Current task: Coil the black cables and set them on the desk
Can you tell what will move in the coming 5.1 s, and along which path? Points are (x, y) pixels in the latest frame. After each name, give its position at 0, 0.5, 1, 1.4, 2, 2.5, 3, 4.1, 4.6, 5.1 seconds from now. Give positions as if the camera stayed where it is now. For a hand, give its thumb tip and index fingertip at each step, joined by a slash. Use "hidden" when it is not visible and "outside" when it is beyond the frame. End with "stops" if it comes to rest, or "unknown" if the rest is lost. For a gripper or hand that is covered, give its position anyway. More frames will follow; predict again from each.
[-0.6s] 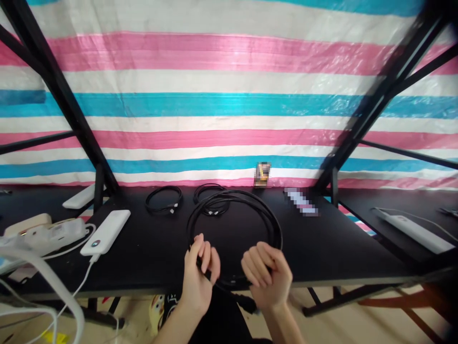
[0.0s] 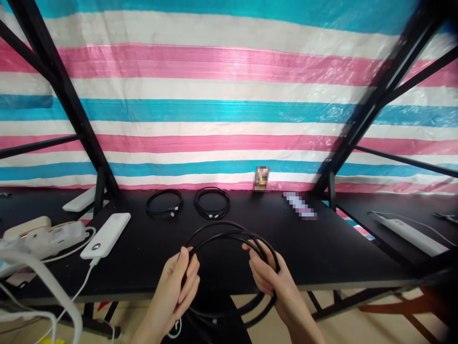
black cable: (229, 272) (231, 275) (224, 259) (233, 290) (228, 269) (209, 202) (213, 197) (212, 202) stops
black cable: (165, 204) (165, 204) (165, 204) (165, 204) (165, 204) (165, 204) (165, 204) (165, 204) (165, 210) (159, 228)
right hand: (252, 252)/(246, 247) (285, 290)/(277, 305) (241, 254)/(250, 267) (249, 258)/(236, 252) (251, 236)/(247, 244) (218, 212)/(221, 210) (225, 196)/(228, 191) (227, 199)/(233, 193) (231, 197)/(232, 194) (231, 197)/(231, 194)

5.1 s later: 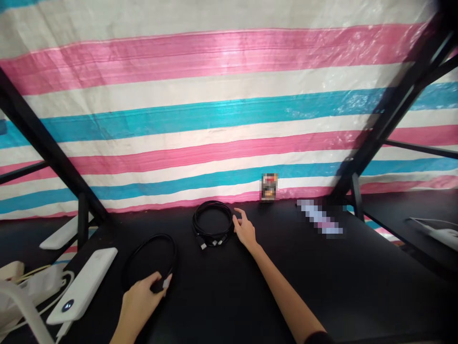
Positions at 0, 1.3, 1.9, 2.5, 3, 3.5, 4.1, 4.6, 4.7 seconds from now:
black cable: (150, 264) (219, 329) outside outside (275, 319) (276, 292) (324, 325) outside outside
left hand: (167, 278)/(162, 290) outside outside outside/(175, 328) (229, 305)/(217, 286) (219, 278)/(219, 273) (224, 285)/(223, 277) (179, 313)/(174, 343) (147, 329)/outside
right hand: (235, 216)/(234, 210) outside/(234, 336) outside outside unknown

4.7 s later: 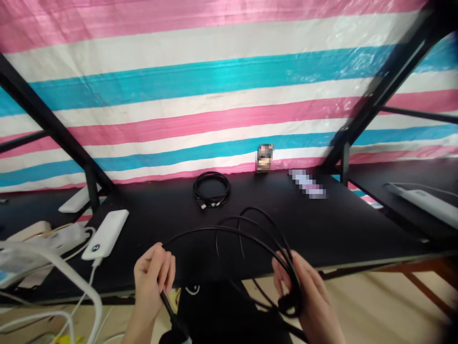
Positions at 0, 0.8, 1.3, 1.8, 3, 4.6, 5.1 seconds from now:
black cable: (240, 260) (150, 318) (164, 293) (231, 252) (198, 268) (246, 266) (215, 248)
left hand: (162, 245)/(159, 269) outside (31, 304)/(56, 313) (126, 249)/(125, 273) (118, 262)/(131, 276) (219, 245)/(219, 259) (188, 229)/(176, 261)
right hand: (293, 258)/(284, 272) (394, 311)/(375, 341) (309, 304)/(300, 261) (388, 270)/(369, 266) (248, 256)/(236, 248) unknown

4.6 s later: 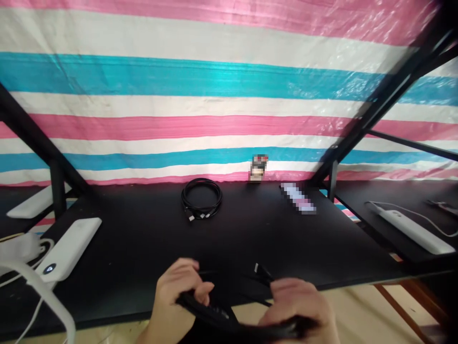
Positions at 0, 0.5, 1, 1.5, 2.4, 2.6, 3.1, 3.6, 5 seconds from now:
black cable: (240, 306) (203, 281) (199, 261) (194, 307) (202, 305) (189, 295) (191, 305) outside (198, 195)
left hand: (208, 276)/(207, 293) (171, 254)/(151, 299) (177, 279)/(187, 273) (150, 284)/(163, 264) (170, 282)/(161, 255) (164, 285)/(176, 287) (162, 297)/(180, 308) (147, 314)/(144, 340) (193, 196)/(195, 205)

